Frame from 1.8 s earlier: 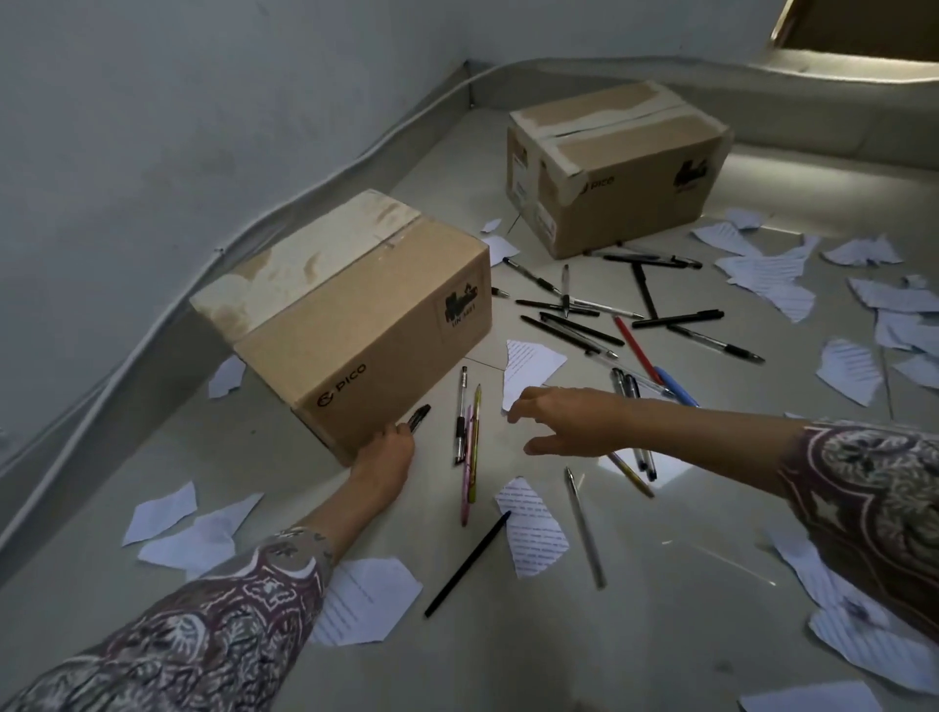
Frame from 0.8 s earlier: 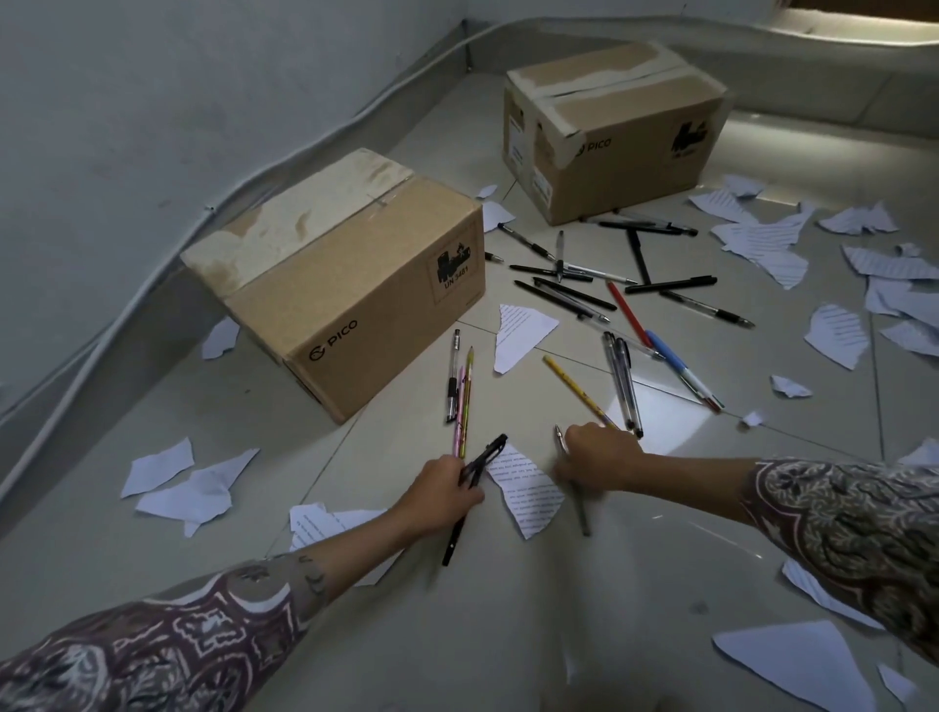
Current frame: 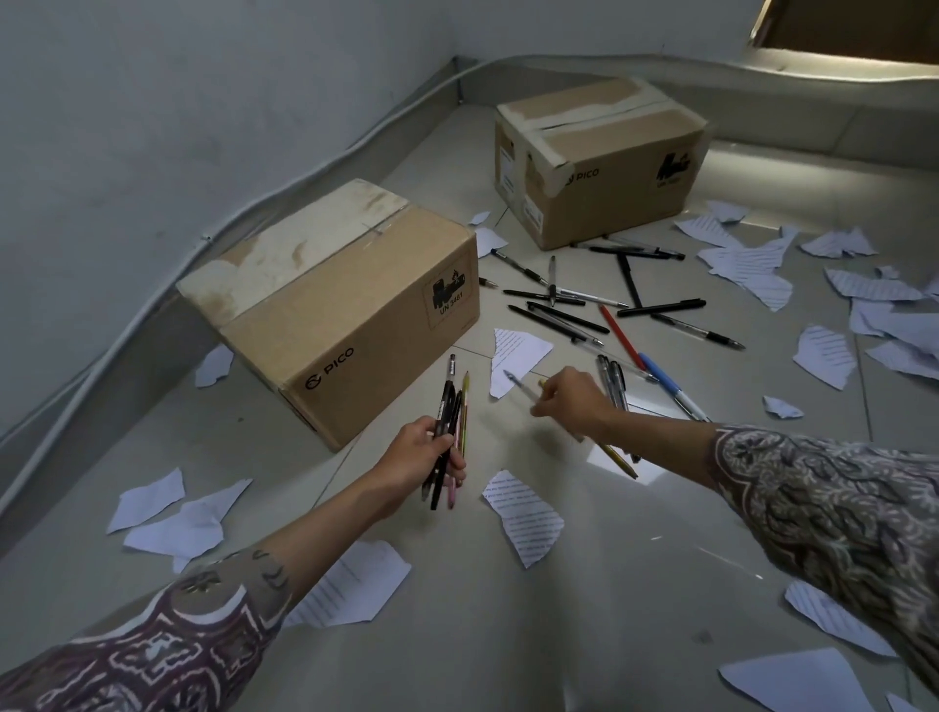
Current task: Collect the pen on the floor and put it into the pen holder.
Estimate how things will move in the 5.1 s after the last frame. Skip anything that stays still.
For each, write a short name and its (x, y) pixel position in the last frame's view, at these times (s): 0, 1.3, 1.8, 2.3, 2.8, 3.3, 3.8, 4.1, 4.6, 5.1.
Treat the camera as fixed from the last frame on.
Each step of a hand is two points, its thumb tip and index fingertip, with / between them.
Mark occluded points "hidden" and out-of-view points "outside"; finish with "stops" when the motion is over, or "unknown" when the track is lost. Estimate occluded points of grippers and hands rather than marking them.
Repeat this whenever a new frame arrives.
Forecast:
black pen with clip: (442, 426) (446, 359) (585, 215) outside hidden hidden hidden hidden hidden hidden
slim black pen: (443, 458) (447, 374) (606, 196) outside hidden hidden hidden hidden hidden hidden
translucent white pen: (537, 401) (502, 344) (645, 247) outside hidden hidden hidden hidden hidden hidden
clear pen with black grip: (450, 374) (494, 337) (668, 220) outside hidden hidden hidden hidden hidden hidden
left hand: (447, 435)/(454, 441) (457, 372)/(460, 376) (600, 221)/(604, 233) outside unknown
right hand: (528, 411)/(539, 412) (492, 351)/(497, 359) (643, 260)/(643, 264) outside unknown

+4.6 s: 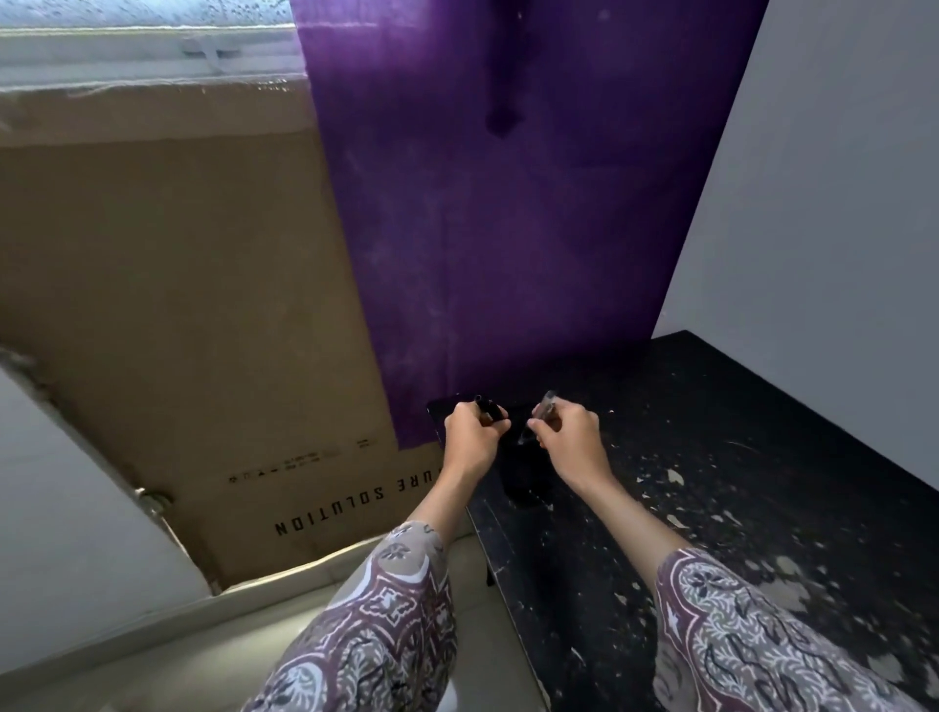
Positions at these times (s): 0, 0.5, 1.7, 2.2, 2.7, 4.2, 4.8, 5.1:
left hand: (504, 417)/(505, 415) (508, 457)/(489, 423) outside unknown
right hand: (533, 415)/(534, 423) (533, 448)/(532, 421) outside outside outside outside outside outside

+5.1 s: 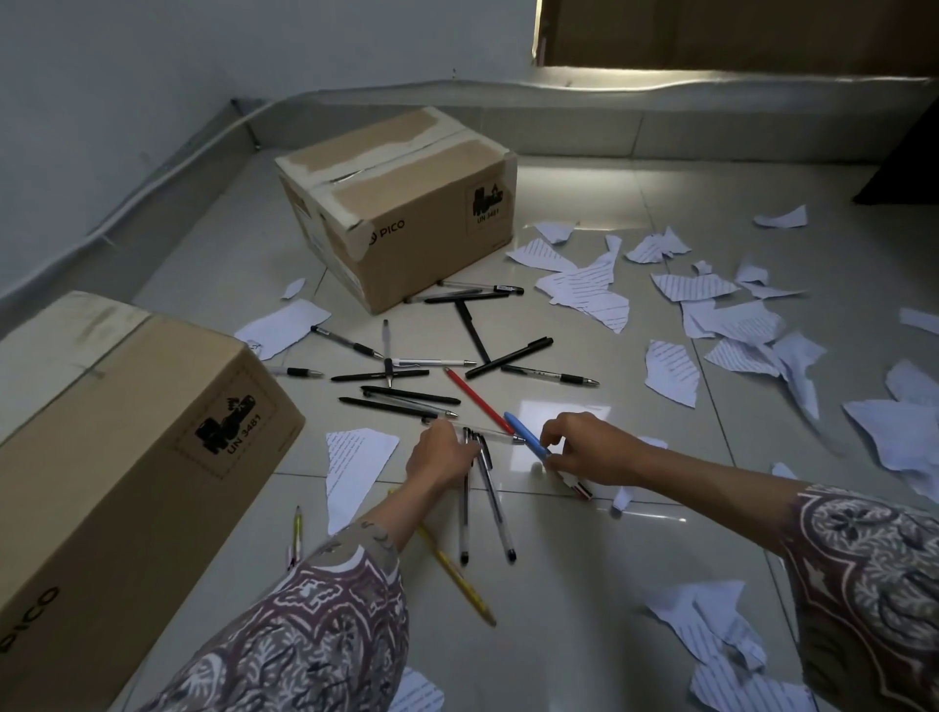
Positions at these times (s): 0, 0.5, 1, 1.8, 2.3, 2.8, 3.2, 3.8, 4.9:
pair of clear gel pens with black caps: (480, 496) (488, 495) (469, 479) (378, 455) (372, 446) (409, 384) (470, 73) hidden hidden
blue and white pen bundle: (547, 455) (547, 456) (547, 455) (467, 416) (446, 399) (491, 348) (708, 83) hidden hidden
red pen: (478, 401) (478, 401) (478, 401) (465, 387) (457, 382) (483, 403) stops
yellow pencil: (453, 571) (412, 587) (401, 597) stops
left hand: (478, 443)/(464, 453) (502, 446)/(473, 431) (478, 440)/(471, 455) (390, 403)/(394, 410) (381, 406)/(390, 406) (430, 350)/(437, 354) (510, 80)/(500, 117) unknown
right hand: (543, 454)/(541, 441) (563, 451)/(563, 436) (543, 438)/(552, 426) (479, 416)/(477, 418) (454, 404)/(453, 413) (468, 338)/(464, 350) (669, 105)/(662, 110) unknown

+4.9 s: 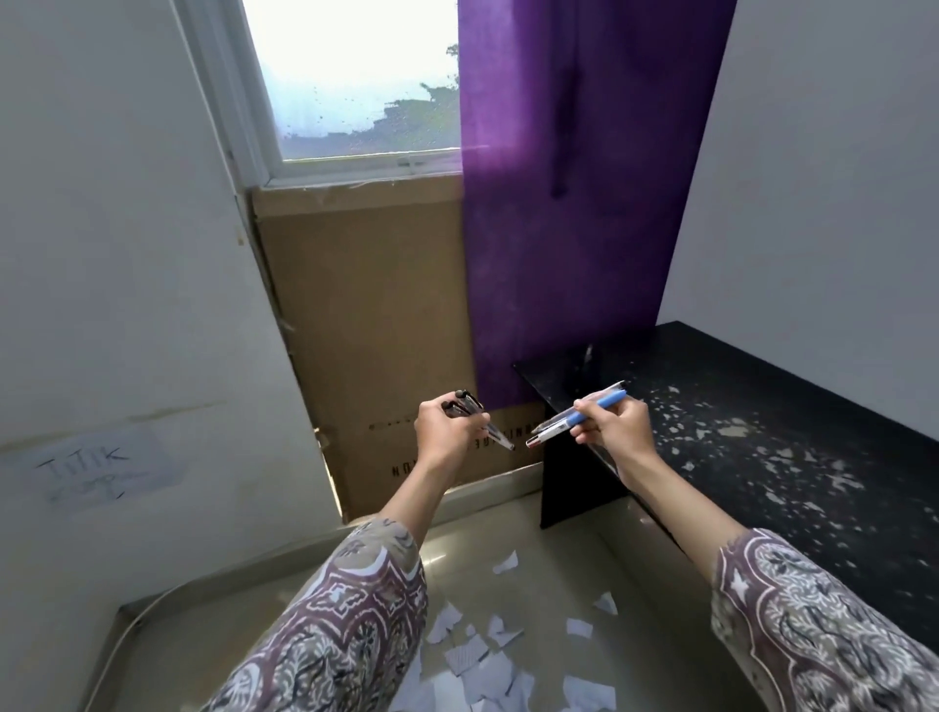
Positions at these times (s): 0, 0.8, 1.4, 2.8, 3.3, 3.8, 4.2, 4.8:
pair of clear gel pens with black caps: (481, 420) (576, 323) (578, 345) hidden hidden hidden hidden hidden
blue and white pen bundle: (578, 415) (634, 325) (606, 342) (589, 358) (589, 358) hidden hidden hidden
left hand: (486, 421)/(481, 412) (575, 321)/(580, 317) (585, 340)/(572, 335) (383, 522)/(360, 510) (236, 676)/(219, 670) outside outside outside
right hand: (578, 400)/(578, 405) (632, 320)/(633, 320) (600, 344)/(602, 340) (461, 455)/(464, 452) (335, 585)/(336, 586) (291, 710)/outside outside outside

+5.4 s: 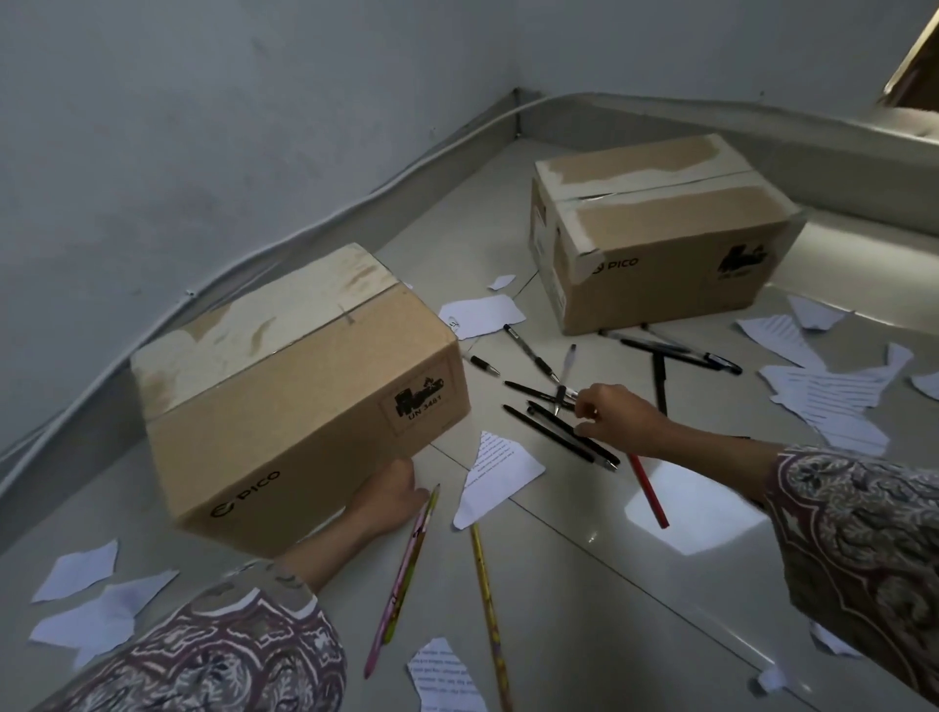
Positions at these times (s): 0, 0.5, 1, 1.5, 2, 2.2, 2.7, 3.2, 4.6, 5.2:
red pen: (647, 487) (647, 487) (647, 487) (653, 449) (715, 469) (718, 451) (706, 411) (728, 310) hidden hidden
thin black ballpoint pen: (549, 433) (535, 426) (521, 442) (533, 446) (554, 371) (557, 350) (565, 357) (586, 311) hidden hidden
clear ballpoint pen with black grip: (565, 377) (565, 377) (565, 377) (565, 377) (565, 377) (565, 377) (574, 368) (601, 310) hidden hidden
clear pen with black grip and gold tip: (733, 482) (733, 482) (733, 482) (733, 482) (744, 499) (726, 475) (708, 433) (723, 319) hidden hidden
left hand: (423, 489)/(411, 495) (492, 438)/(485, 451) (531, 418)/(538, 437) (547, 420)/(553, 438) (565, 391)/(559, 394) (566, 376)/(557, 376) (563, 381)/(557, 379) (605, 306)/(617, 301) unknown
right hand: (574, 426)/(579, 418) (557, 453)/(564, 462) (596, 447)/(613, 444) (656, 454)/(658, 454) (711, 473)/(723, 478) (705, 457)/(725, 465) (697, 415)/(702, 426) (705, 288)/(693, 303) unknown

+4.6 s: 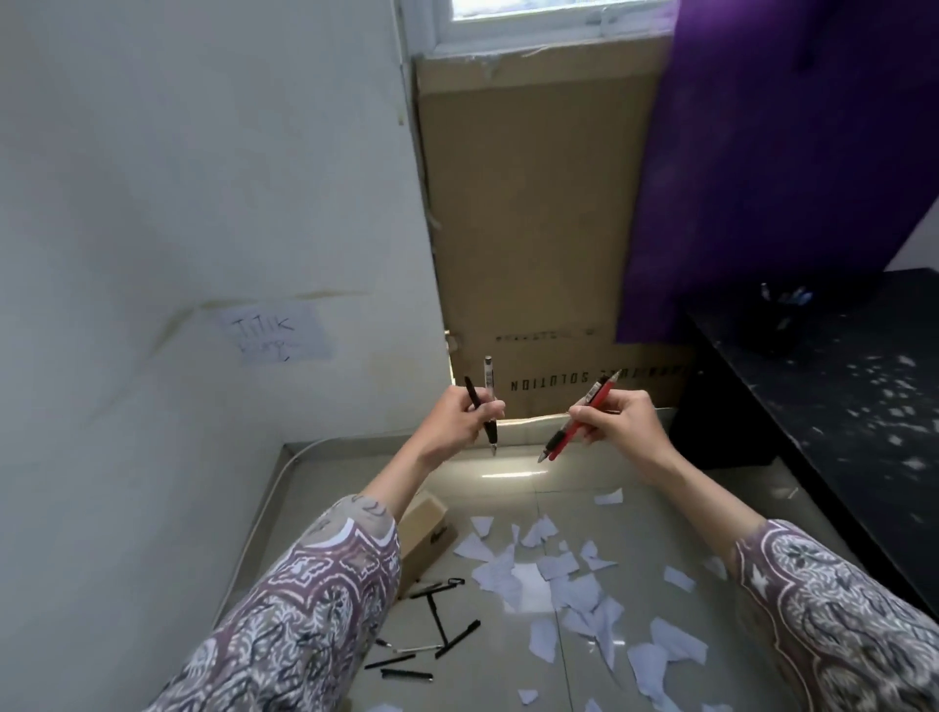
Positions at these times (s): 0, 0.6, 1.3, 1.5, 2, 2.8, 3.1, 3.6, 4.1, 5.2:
red pen: (580, 418) (822, 302) (867, 259) (852, 262) (829, 276) hidden hidden hidden hidden hidden
thin black ballpoint pen: (480, 410) (697, 300) (789, 258) (785, 268) hidden hidden hidden hidden hidden hidden
clear ballpoint pen with black grip: (490, 402) (701, 294) (789, 251) (786, 262) hidden hidden hidden hidden hidden hidden
clear pen with black grip and gold tip: (571, 424) (836, 291) hidden hidden hidden hidden hidden hidden hidden hidden
left hand: (502, 404)/(501, 423) (707, 303)/(712, 306) (797, 256)/(801, 261) (793, 268)/(794, 274) (783, 286)/(756, 272) (608, 369)/(589, 366) (507, 435)/(493, 431) (367, 542)/(357, 540) (344, 615)/(340, 616) (388, 663)/(383, 662)
right hand: (572, 411)/(573, 414) (801, 303)/(808, 303) (860, 255)/(854, 260) (834, 264)/(831, 270) (807, 282)/(811, 268) (654, 346)/(655, 342) (574, 400)/(576, 397) (452, 481)/(452, 479) (408, 558)/(411, 557) (428, 640)/(425, 636)

